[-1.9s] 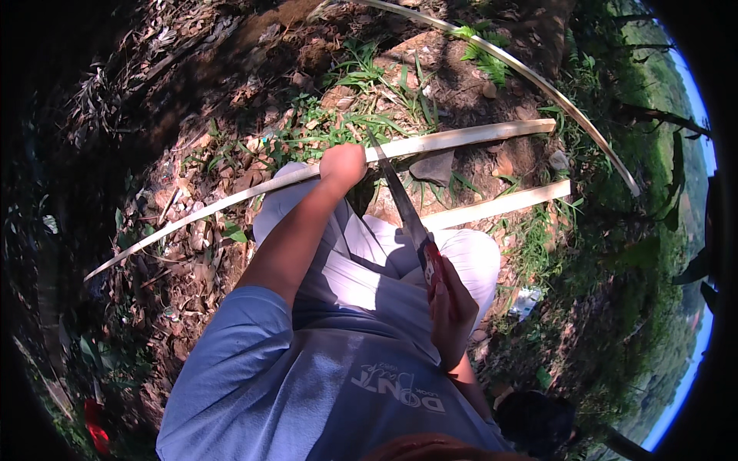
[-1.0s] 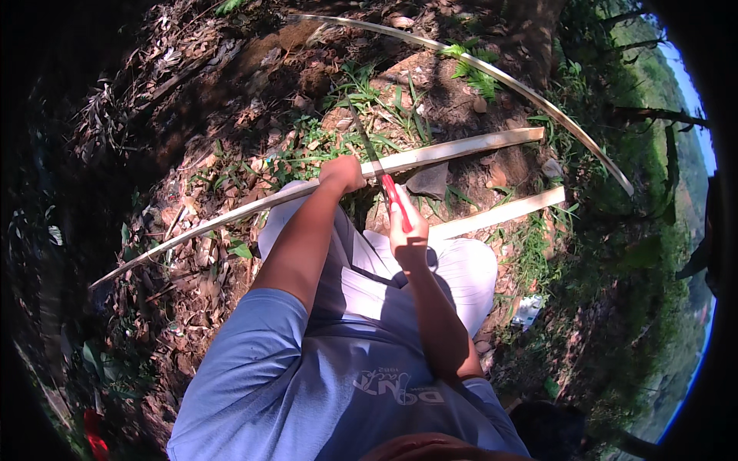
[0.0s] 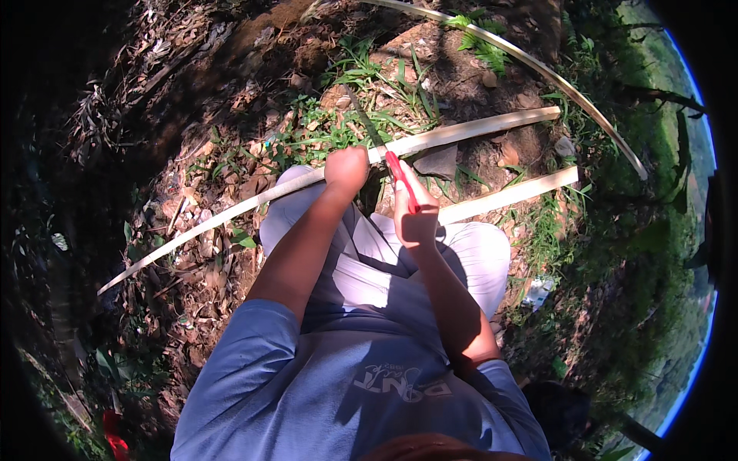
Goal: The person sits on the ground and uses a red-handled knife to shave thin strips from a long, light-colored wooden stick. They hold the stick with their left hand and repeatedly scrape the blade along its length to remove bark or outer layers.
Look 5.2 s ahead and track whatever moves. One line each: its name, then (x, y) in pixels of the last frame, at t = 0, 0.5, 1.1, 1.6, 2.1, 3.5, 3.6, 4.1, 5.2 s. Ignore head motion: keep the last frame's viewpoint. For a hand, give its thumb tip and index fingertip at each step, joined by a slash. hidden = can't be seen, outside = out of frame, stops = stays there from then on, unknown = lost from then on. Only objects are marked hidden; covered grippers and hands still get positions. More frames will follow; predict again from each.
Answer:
red-handled saw: (381, 144) (376, 153) (418, 221) (367, 124) (392, 178) (407, 217) (418, 236) (372, 146) (417, 215)
long pale bamboo strip: (326, 172) (318, 168) (321, 168) (317, 170) (319, 165) (317, 173) (319, 172) (317, 171) (311, 175)
right hand: (400, 187)/(402, 166) (400, 197)/(403, 175) (437, 266)/(439, 243) (378, 155)/(380, 135) (409, 220)/(412, 196) (431, 264)/(432, 240) (443, 281)/(443, 254) (394, 190)/(396, 167) (442, 266)/(433, 266)

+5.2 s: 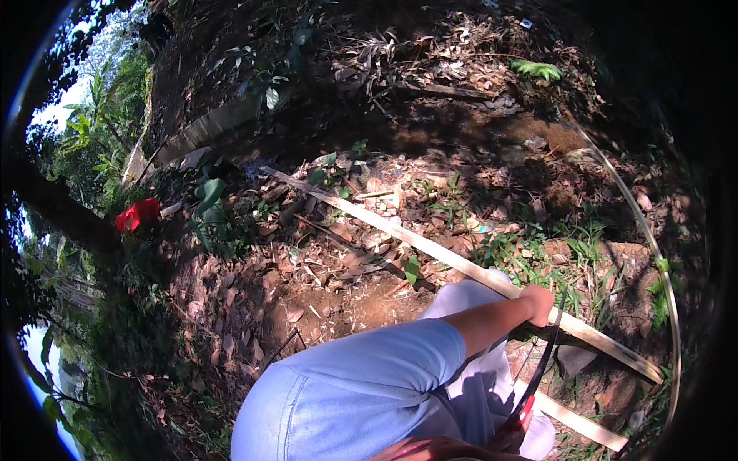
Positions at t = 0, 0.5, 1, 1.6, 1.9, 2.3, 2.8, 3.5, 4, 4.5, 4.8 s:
red-handled saw: (535, 380) (568, 291) (538, 381) (555, 337) (537, 389) (571, 306) (535, 387) (538, 387) (569, 308) (531, 399) (572, 315)
long pale bamboo strip: (503, 286) (504, 283) (503, 286) (505, 285) (511, 288) (512, 285) (509, 292) (510, 292) (513, 291) (509, 294) (516, 295)
right hand: (511, 424)/(504, 419) (564, 318)/(572, 306) (514, 425)/(513, 417) (543, 377)/(554, 366) (515, 425)/(523, 415) (564, 341)/(573, 329) (512, 422)/(533, 407) (513, 427)/(531, 415) (554, 338)/(568, 327) (508, 437)/(528, 422) (555, 344)/(573, 331)

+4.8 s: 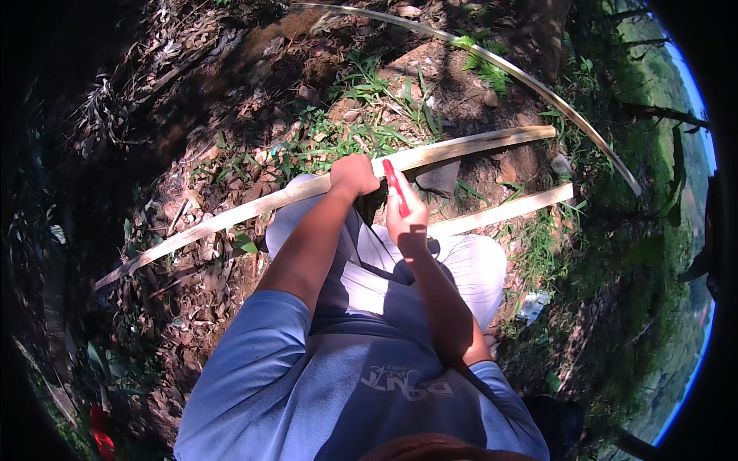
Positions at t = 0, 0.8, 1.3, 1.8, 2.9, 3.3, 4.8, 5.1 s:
red-handled saw: (382, 156) (394, 184) (382, 165) (428, 253) (416, 227) (373, 145) (427, 248) (416, 238)
right hand: (393, 190)/(398, 166) (408, 236)/(411, 215) (396, 203)/(400, 181) (447, 304)/(449, 279) (437, 272)/(440, 251) (385, 179)/(390, 161) (445, 299)/(450, 271) (435, 289)/(439, 260)

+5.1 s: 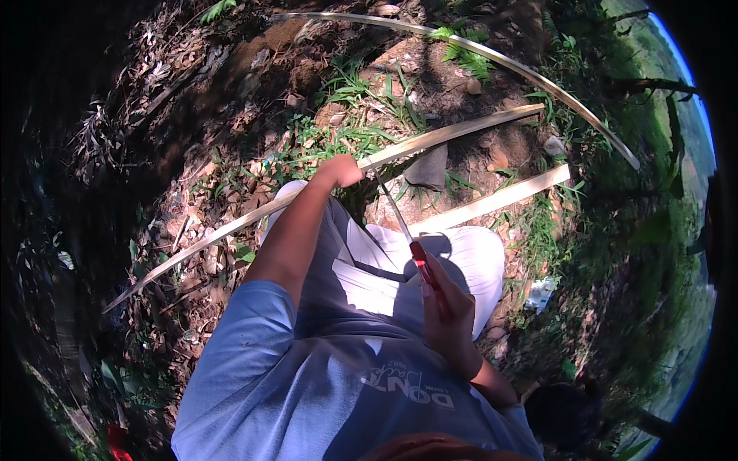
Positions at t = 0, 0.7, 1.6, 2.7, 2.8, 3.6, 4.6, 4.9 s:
red-handled saw: (407, 232) (376, 159) (361, 133) (399, 203) (379, 170) (418, 245) (371, 159) (423, 252)
right hand: (429, 283)/(432, 253) (396, 197)/(398, 176) (370, 159)/(374, 142) (420, 245)/(420, 223) (400, 212)/(402, 191) (446, 292)/(445, 265) (391, 196)/(395, 177) (447, 304)/(450, 276)

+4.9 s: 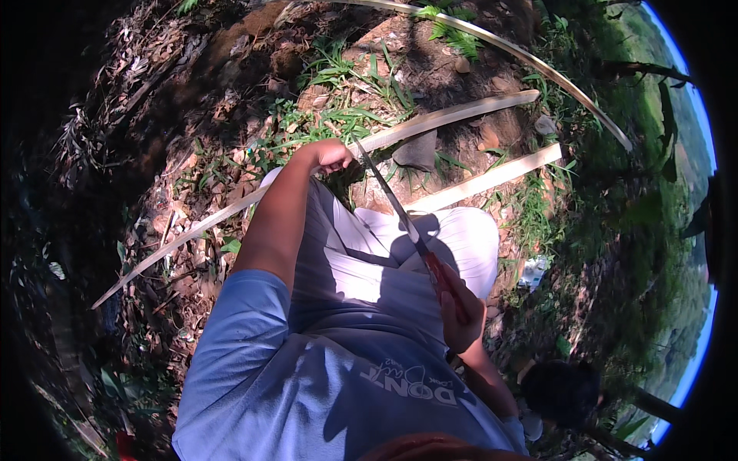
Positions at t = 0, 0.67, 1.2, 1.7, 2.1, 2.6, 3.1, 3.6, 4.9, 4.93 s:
red-handled saw: (414, 236) (347, 123) (405, 225) (397, 209) (341, 113) (402, 224) (355, 137) (371, 170) (339, 112) (344, 116)
left hand: (346, 164)/(340, 167) (351, 163)/(338, 158) (345, 164)/(338, 163) (331, 164)/(330, 161) (337, 161)/(329, 160) (339, 162)/(328, 160) (342, 160)/(332, 156) (338, 159)/(328, 166) (337, 154)/(331, 150) (338, 155)/(331, 151)
right hand: (442, 288)/(444, 260) (356, 150)/(360, 133) (427, 269)/(429, 242) (422, 254)/(423, 228) (353, 143)/(356, 124) (423, 267)/(424, 240) (380, 172)/(384, 149) (389, 214)/(392, 188) (356, 141)/(360, 123) (360, 146)/(363, 127)

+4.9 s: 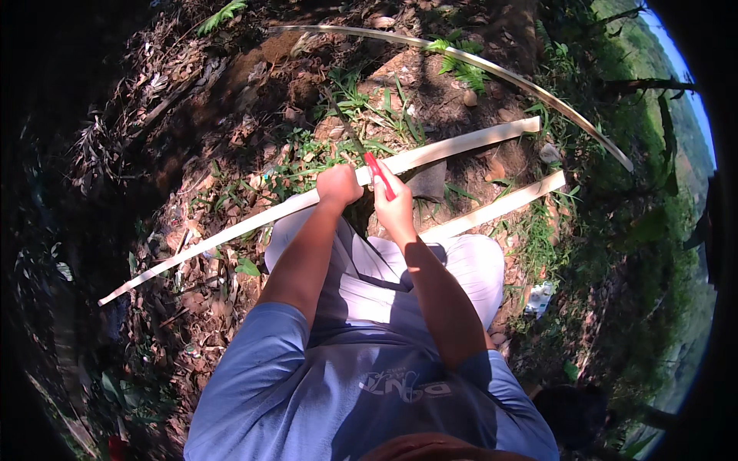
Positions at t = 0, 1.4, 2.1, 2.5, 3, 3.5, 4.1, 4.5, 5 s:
red-handled saw: (361, 149) (371, 161) (383, 193) (414, 247) (366, 169) (371, 180) (417, 248) (428, 249) (383, 184)
right hand: (375, 177)/(378, 160) (380, 191)/(384, 172) (390, 234)/(396, 210) (440, 296)/(441, 270) (384, 201)/(388, 181) (390, 214)/(392, 196) (445, 303)/(445, 279) (459, 295)/(458, 272) (407, 221)/(407, 203)

